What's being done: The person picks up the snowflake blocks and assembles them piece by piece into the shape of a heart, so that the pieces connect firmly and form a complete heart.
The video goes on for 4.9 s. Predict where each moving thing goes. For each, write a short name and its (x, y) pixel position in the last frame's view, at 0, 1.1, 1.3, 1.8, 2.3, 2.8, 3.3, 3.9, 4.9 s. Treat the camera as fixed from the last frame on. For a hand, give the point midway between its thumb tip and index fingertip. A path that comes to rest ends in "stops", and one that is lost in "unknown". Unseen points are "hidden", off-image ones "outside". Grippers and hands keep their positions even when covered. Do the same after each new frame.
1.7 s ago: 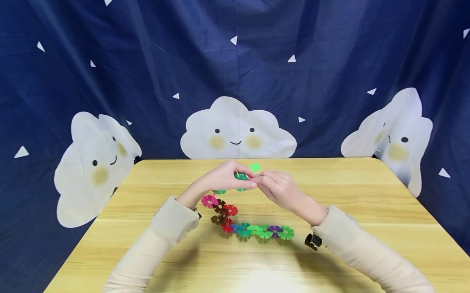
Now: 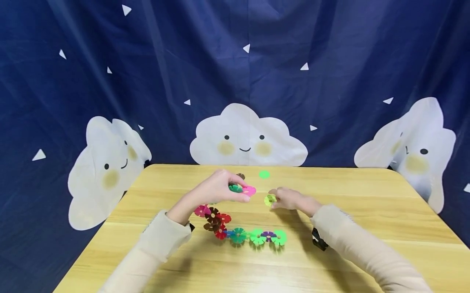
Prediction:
multicolored snowflake block assembly: (220, 219) (230, 214) (230, 216) (235, 213) (244, 216) (238, 217) (234, 220) (224, 218) (197, 220)
yellow snowflake block: (270, 199) (271, 185) (273, 186) (274, 186) (276, 179) (274, 185) (265, 186) (253, 184) (228, 182)
left hand: (248, 197) (256, 195) (256, 195) (261, 192) (266, 188) (260, 177) (260, 183) (254, 180) (225, 179)
right hand: (268, 202) (271, 184) (271, 186) (271, 185) (272, 181) (275, 183) (266, 186) (256, 185) (239, 187)

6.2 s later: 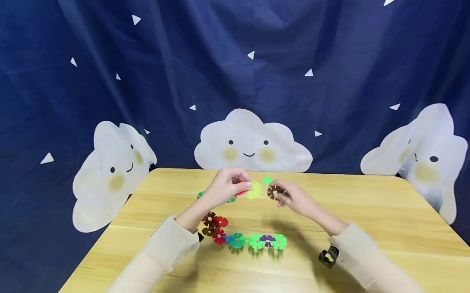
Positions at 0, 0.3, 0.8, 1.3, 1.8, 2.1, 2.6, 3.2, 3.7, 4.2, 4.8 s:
multicolored snowflake block assembly: (219, 222) (223, 223) (228, 221) (231, 221) (234, 224) (233, 224) (229, 221) (235, 220) (232, 218) (223, 218) (215, 222)
yellow snowflake block: (253, 190) (258, 190) (266, 192) (267, 192) (269, 192) (267, 193) (265, 193) (267, 189) (261, 188) (249, 185) (241, 191)
brown snowflake block: (275, 192) (280, 189) (283, 189) (281, 190) (282, 190) (281, 192) (278, 193) (279, 191) (273, 190) (262, 186) (255, 193)
left hand: (252, 186) (257, 186) (265, 187) (266, 189) (268, 190) (267, 188) (266, 189) (267, 190) (276, 192) (264, 189) (255, 197)
right hand: (271, 193) (275, 186) (278, 184) (276, 185) (282, 187) (280, 189) (276, 190) (278, 187) (272, 189) (281, 174) (270, 184)

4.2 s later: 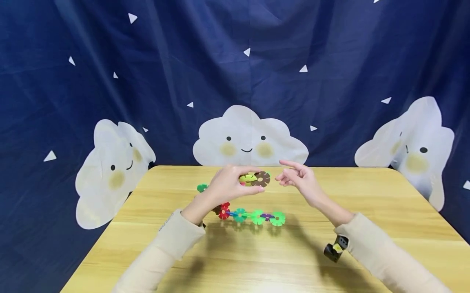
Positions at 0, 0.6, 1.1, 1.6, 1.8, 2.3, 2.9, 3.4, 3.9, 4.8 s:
multicolored snowflake block assembly: (224, 210) (216, 214) (220, 215) (219, 214) (218, 213) (222, 212) (229, 216) (234, 219) (228, 214) (263, 124)
yellow snowflake block: (248, 178) (241, 184) (246, 185) (247, 184) (249, 183) (251, 183) (259, 186) (261, 189) (268, 188) (317, 139)
brown snowflake block: (261, 179) (254, 185) (259, 187) (259, 186) (261, 186) (263, 184) (271, 189) (272, 191) (278, 191) (323, 149)
green snowflake block: (267, 175) (267, 175) (263, 175) (270, 190) (269, 194) (289, 176) (296, 186) (295, 184) (298, 188) (334, 162)
left hand: (263, 182) (254, 189) (259, 191) (260, 189) (261, 189) (265, 187) (272, 191) (275, 195) (280, 194) (252, 178)
right hand: (279, 167) (268, 178) (264, 185) (265, 192) (269, 199) (286, 176) (286, 184) (283, 187) (281, 190) (326, 153)

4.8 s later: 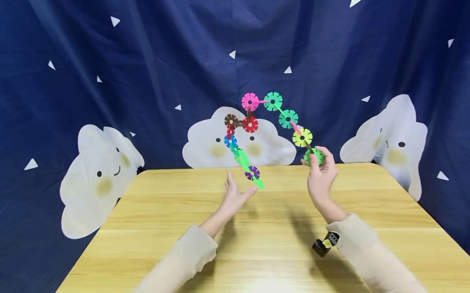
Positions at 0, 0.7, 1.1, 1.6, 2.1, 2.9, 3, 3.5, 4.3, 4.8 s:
multicolored snowflake block assembly: (250, 125) (254, 114) (258, 111) (268, 110) (268, 112) (269, 117) (269, 117) (267, 115) (257, 111) (264, 109)
yellow snowflake block: (302, 138) (294, 148) (290, 152) (291, 162) (290, 166) (284, 170) (284, 170) (286, 169) stops
brown snowflake block: (308, 146) (296, 159) (289, 165) (287, 175) (287, 179) (282, 181) stops
green snowflake block: (314, 157) (294, 169) (286, 175) (280, 183) (278, 188) (273, 188) stops
left hand: (242, 178) (259, 169) (263, 169) (261, 174) (261, 179) (259, 181) (258, 180) (258, 179) (257, 177) (260, 174)
right hand: (311, 150) (295, 165) (286, 172) (282, 179) (281, 184) (277, 189) (276, 189) (277, 188) (275, 194) (274, 190)

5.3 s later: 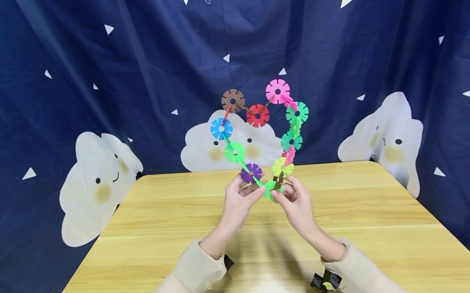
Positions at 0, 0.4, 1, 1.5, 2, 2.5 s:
multicolored snowflake block assembly: (258, 116) (246, 120) (248, 114) (261, 118) (258, 138) (262, 162)
yellow snowflake block: (283, 167) (282, 167) (282, 163) (282, 170) (279, 176) (279, 193)
brown snowflake block: (279, 180) (279, 180) (278, 177) (277, 183) (275, 187) (275, 201)
green snowflake block: (272, 190) (272, 190) (269, 186) (268, 191) (268, 196) (269, 208)
left hand: (262, 181) (261, 180) (261, 177) (253, 176) (255, 182) (257, 194)
right hand: (274, 186) (273, 186) (285, 172) (279, 176) (277, 182) (277, 195)

